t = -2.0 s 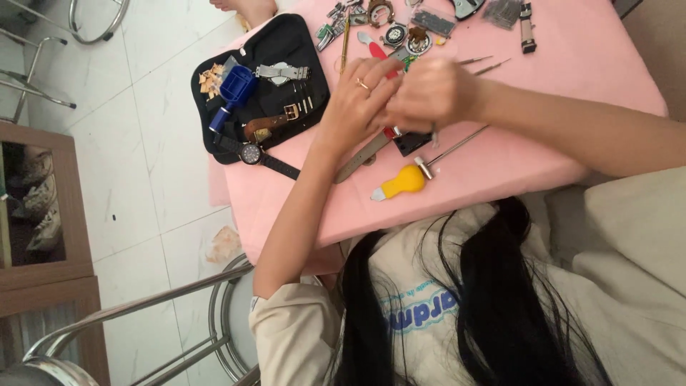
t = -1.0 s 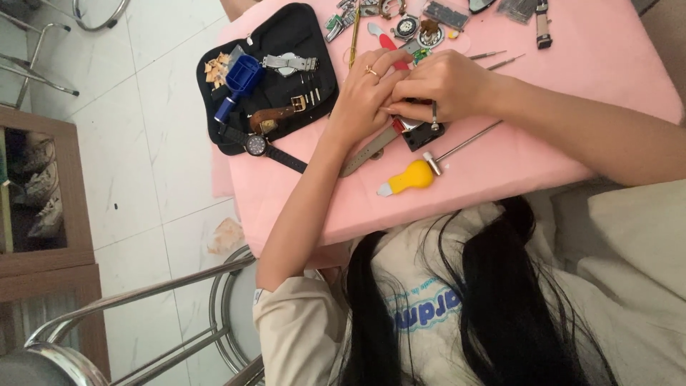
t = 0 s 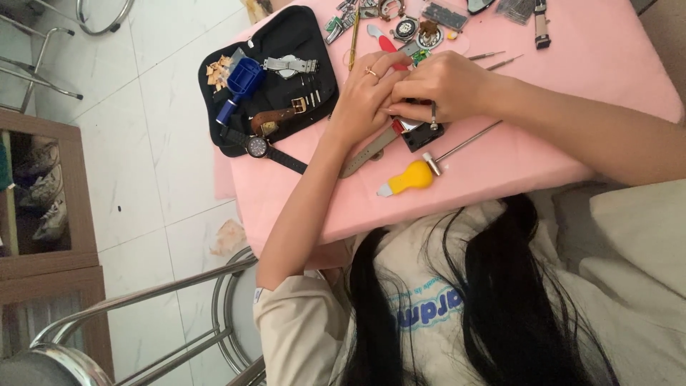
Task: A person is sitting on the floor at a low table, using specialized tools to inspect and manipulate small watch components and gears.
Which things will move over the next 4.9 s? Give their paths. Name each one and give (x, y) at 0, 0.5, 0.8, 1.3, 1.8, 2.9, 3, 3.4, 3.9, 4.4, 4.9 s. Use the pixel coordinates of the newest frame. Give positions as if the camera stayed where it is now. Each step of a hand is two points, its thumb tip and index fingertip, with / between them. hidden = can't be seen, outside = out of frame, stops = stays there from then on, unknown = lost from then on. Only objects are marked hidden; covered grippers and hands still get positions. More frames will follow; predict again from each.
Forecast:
small metal precision screwdriver: (433, 115) (433, 115) (444, 125) (433, 131) (427, 122) (409, 82) (408, 84) (405, 86) (394, 91) (390, 110) (394, 98)
left hand: (401, 94)/(410, 74) (400, 94)/(409, 76) (400, 91)/(410, 77) (401, 90)/(408, 79) (408, 101)/(410, 76) (401, 89)/(409, 54) (400, 88)/(409, 52) (399, 91)/(408, 52) (403, 95)/(409, 51) (407, 102)/(411, 51) (393, 93)/(404, 47)
right hand: (396, 104)/(403, 101) (393, 104)/(403, 100) (392, 106)/(405, 103) (389, 115)/(403, 111) (386, 109)/(396, 107) (397, 98)/(391, 78) (396, 98)/(391, 83) (396, 97)/(383, 76) (393, 103)/(378, 77) (386, 120)/(395, 109) (386, 115)/(404, 105)

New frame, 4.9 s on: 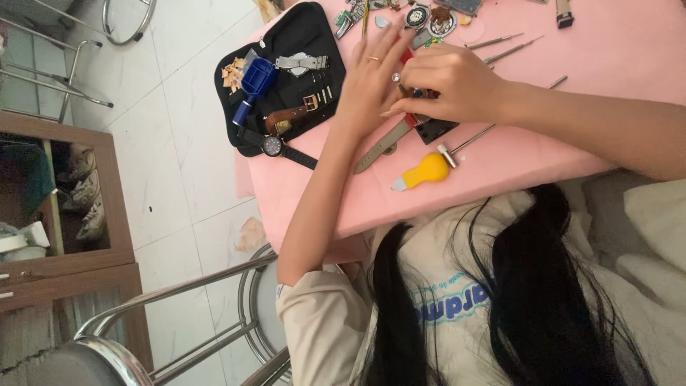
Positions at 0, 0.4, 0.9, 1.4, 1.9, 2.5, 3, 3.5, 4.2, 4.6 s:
left hand: (402, 81)/(411, 32) (411, 69)/(415, 47) (422, 77)/(416, 50) (415, 74)/(418, 54) (411, 77)/(422, 52) (405, 79)/(418, 51) (404, 79)/(416, 50) (400, 79)/(413, 50) (398, 82)/(411, 53) (374, 69)/(380, 37)
right hand: (395, 105)/(413, 92) (398, 106)/(407, 91) (403, 103)/(408, 93) (405, 109)/(407, 93) (409, 100)/(403, 88) (410, 94)/(404, 84) (406, 96)/(406, 85) (406, 94)/(403, 86) (407, 92)/(405, 87) (400, 99)/(404, 93)

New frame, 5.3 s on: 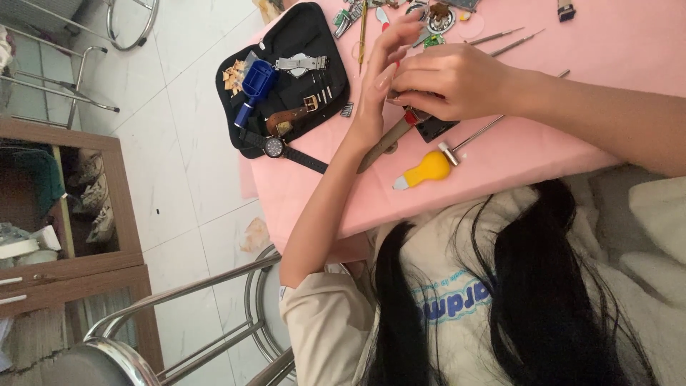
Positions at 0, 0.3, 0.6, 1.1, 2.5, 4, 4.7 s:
left hand: (391, 78)/(420, 30) (389, 84)/(435, 45) stops

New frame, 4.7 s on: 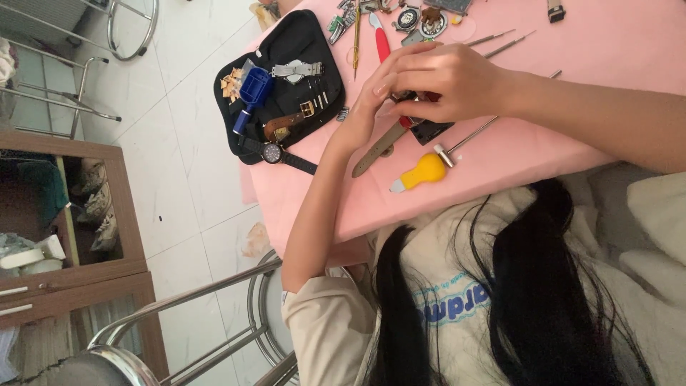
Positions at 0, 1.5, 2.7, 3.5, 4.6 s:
red watch with beige strap in black holder: (420, 123) (424, 114) (343, 75) (266, 75) (279, 80)
small metal precision screwdriver: (400, 95) (409, 45) (463, 20) (429, 29) hidden
left hand: (385, 86)/(427, 49) (434, 106)/(427, 71) (358, 98)/(344, 38) (286, 91)/(251, 39) (302, 89)/(264, 44)
right hand: (395, 105)/(386, 95) (406, 56)/(416, 52) (439, 21)/(442, 28) (414, 31)/(424, 23) (415, 68)/(434, 40)

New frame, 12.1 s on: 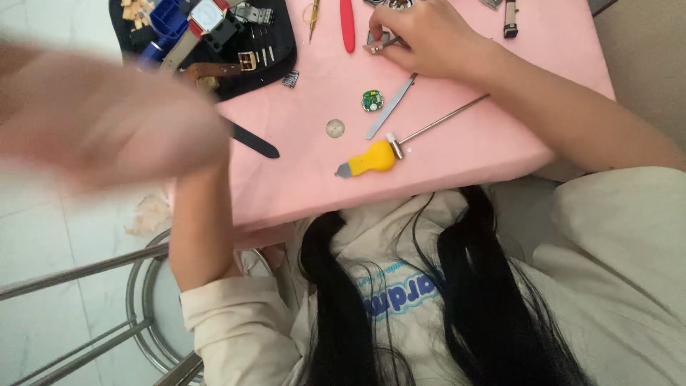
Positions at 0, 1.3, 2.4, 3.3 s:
small metal precision screwdriver: (385, 44) (393, 41) (435, 18) (386, 52)
left hand: (84, 178)/(33, 118) (354, 50)/(358, 37) (360, 90)/(351, 56) (374, 103)/(359, 71)
right hand: (380, 45)/(381, 34) (394, 43)/(390, 27) (397, 6)/(404, 16) (373, 62)/(381, 56)

